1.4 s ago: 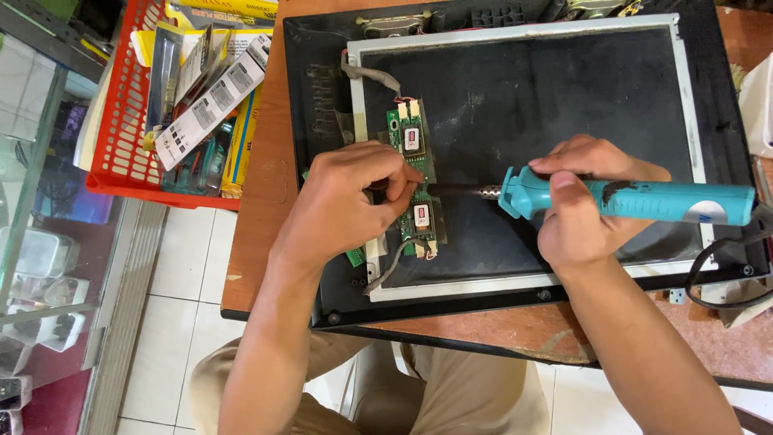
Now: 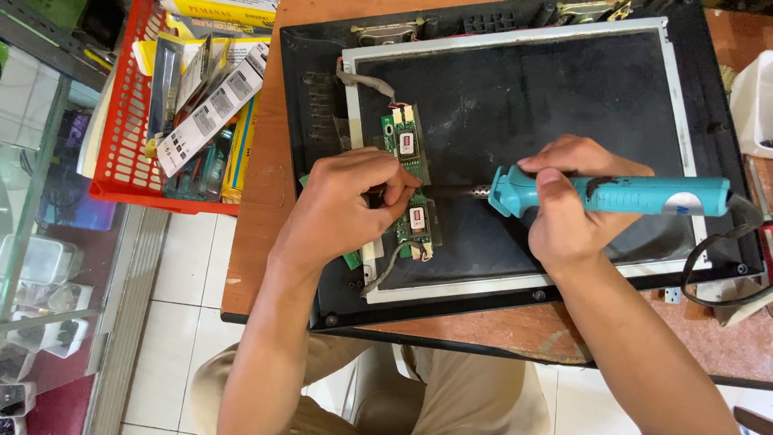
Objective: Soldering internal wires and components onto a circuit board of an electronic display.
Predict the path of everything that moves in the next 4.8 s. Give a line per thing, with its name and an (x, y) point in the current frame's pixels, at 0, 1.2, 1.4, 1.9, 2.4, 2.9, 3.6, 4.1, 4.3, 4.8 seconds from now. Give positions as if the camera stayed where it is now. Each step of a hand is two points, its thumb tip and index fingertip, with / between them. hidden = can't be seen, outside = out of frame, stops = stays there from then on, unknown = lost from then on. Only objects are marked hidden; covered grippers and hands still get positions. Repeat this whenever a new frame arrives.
right hand: (548, 171)/(534, 168) (550, 170)/(530, 164) (546, 171)/(527, 165) (543, 169)/(524, 165) (544, 174)/(525, 169) (540, 172)/(524, 168) (541, 177)/(523, 170) (542, 178)/(524, 173) (532, 168)/(515, 175) (541, 167)/(522, 171)

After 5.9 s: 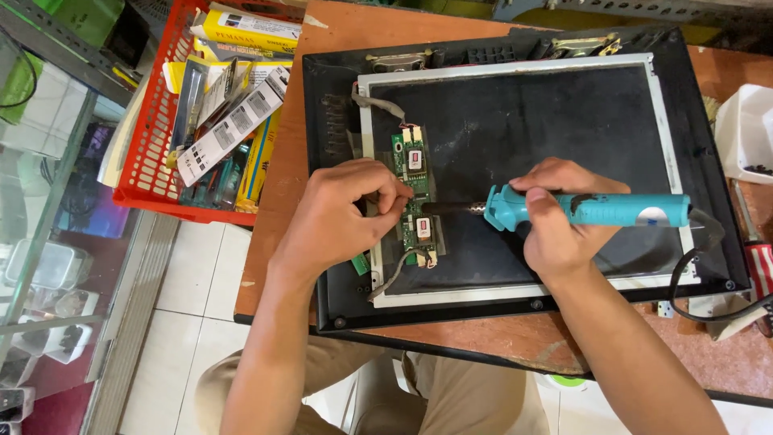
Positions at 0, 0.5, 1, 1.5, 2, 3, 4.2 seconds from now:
teal soldering iron: (564, 209) (573, 198) (531, 249) (543, 260) (545, 257) (543, 277) (541, 260)
left hand: (406, 196)/(386, 215) (381, 219)/(363, 233) (387, 220)/(362, 234) (387, 219)/(363, 233) (363, 226)/(369, 248) (389, 220)/(369, 241) (381, 216)/(371, 240)
right hand: (527, 180)/(515, 187) (545, 180)/(532, 179) (502, 228)/(493, 215) (519, 237)/(510, 222) (521, 231)/(509, 222) (522, 256)/(513, 244) (516, 234)/(505, 222)

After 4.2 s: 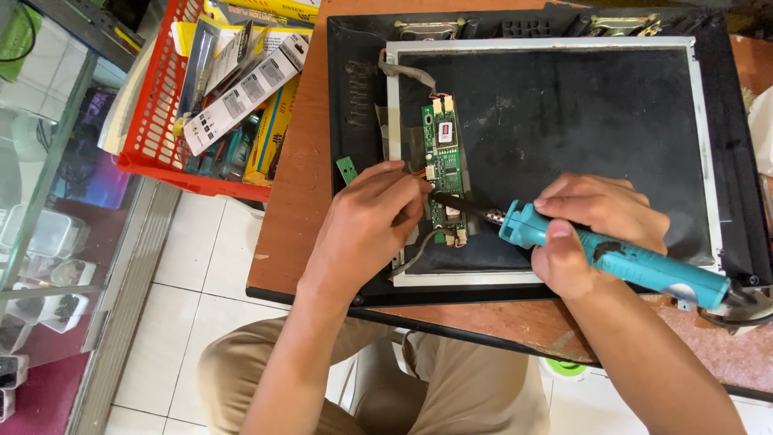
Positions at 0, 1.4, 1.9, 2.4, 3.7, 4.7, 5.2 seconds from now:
teal soldering iron: (580, 247) (585, 231) (601, 229) (599, 239) (585, 235) (593, 248) (602, 246)
left hand: (407, 195)/(398, 218) (421, 195)/(410, 217) (412, 195)/(395, 224) (401, 197)/(402, 220) (404, 215)/(397, 235) stops
right hand: (557, 218)/(540, 207) (552, 205)/(540, 209) (568, 203)/(556, 197) (580, 207)/(572, 209) (568, 204)/(560, 214) (574, 223)/(560, 228) (586, 220)/(571, 224)

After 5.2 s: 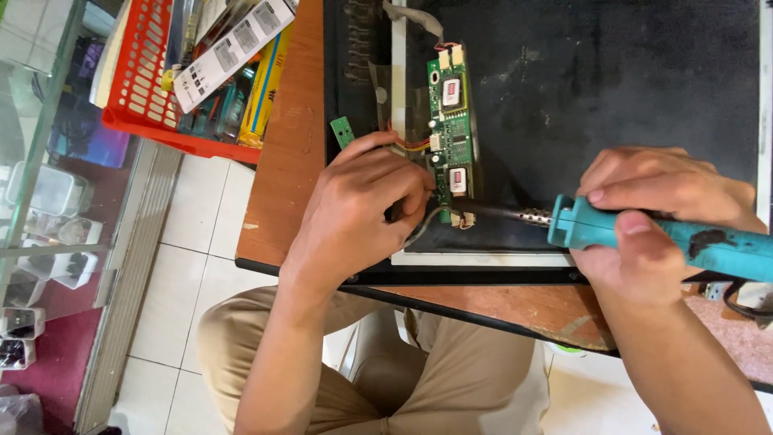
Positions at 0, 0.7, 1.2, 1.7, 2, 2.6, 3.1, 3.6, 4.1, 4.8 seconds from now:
teal soldering iron: (635, 234) (644, 221) (694, 203) outside outside (716, 89) (581, 122) (583, 118) (670, 133) (670, 133)
green inverter circuit board: (453, 137) (450, 134) (462, 140) (462, 155) (455, 142) stops
left hand: (405, 184)/(394, 213) (411, 178)/(395, 210) (443, 158)/(427, 195) (475, 116)/(465, 134) (433, 98)/(439, 102) (421, 88)/(430, 97) (431, 89)/(428, 100) (428, 106)/(427, 114) (499, 161)/(484, 160) (639, 174)/(656, 143)
right hand: (619, 203)/(600, 206) (620, 188)/(607, 193) (647, 181)/(623, 165) outside/(735, 74) outside/(678, 89) (727, 25)/(659, 93) (567, 86)/(591, 81) (561, 85)/(621, 77) (510, 148)/(517, 118) (596, 142)/(589, 149)

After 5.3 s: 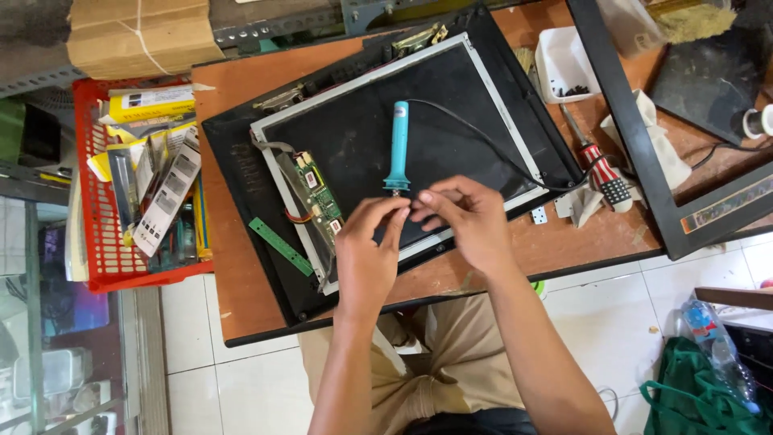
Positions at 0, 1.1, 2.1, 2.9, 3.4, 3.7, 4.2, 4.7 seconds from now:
white spool of solder wire: (758, 122) (758, 122) (758, 122) (654, 78) (445, 136) (428, 113) (439, 111) (445, 112)
left hand: (405, 208)/(410, 202) (416, 230)/(421, 221) (420, 202)/(426, 195) (411, 201)/(419, 190) (454, 153)/(436, 101) (396, 121)/(404, 115) (394, 164)/(399, 152) (367, 128)/(378, 116)
right hand: (421, 196)/(422, 196) (731, 78)/(725, 77) unknown

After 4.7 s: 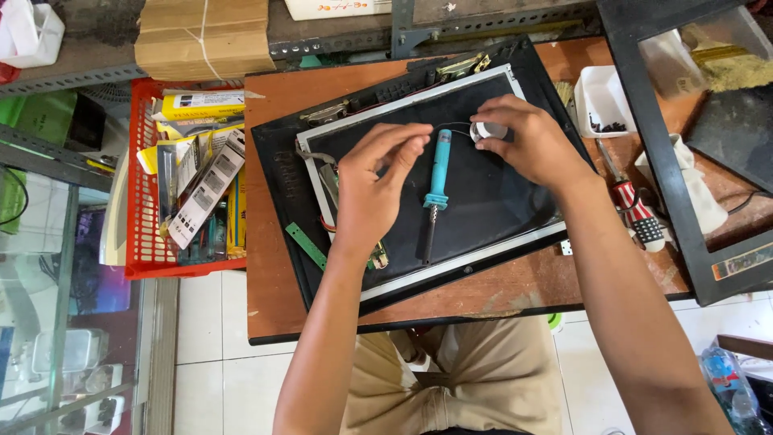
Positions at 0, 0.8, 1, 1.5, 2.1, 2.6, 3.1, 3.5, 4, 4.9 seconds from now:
teal soldering iron: (438, 185) (438, 185) (434, 187) (523, 194) (457, 206) (407, 213) (427, 174) (420, 161) (392, 210) (385, 205)
green inverter circuit board: (374, 248) (374, 248) (374, 248) (374, 248) (374, 248) (335, 223) (334, 224) (338, 223) (336, 214) (324, 209)
white spool of solder wire: (488, 130) (501, 115) stops
left hand: (417, 140)/(429, 129) (376, 138)/(381, 127) (382, 155)/(385, 143) (373, 198)/(382, 187) (326, 236)/(315, 220) (341, 219)/(324, 200) (338, 201)/(317, 183) (337, 200)/(315, 183) (339, 191)/(321, 165) (339, 196)/(323, 151)
right hand: (480, 144)/(473, 118) (479, 141)/(484, 128) (426, 180)/(458, 185) (540, 185)/(520, 178) (446, 175)/(441, 169) (389, 198)/(389, 193) (412, 165)/(409, 159) (397, 148)/(402, 143) (365, 193)/(370, 184) (366, 201)/(363, 186)

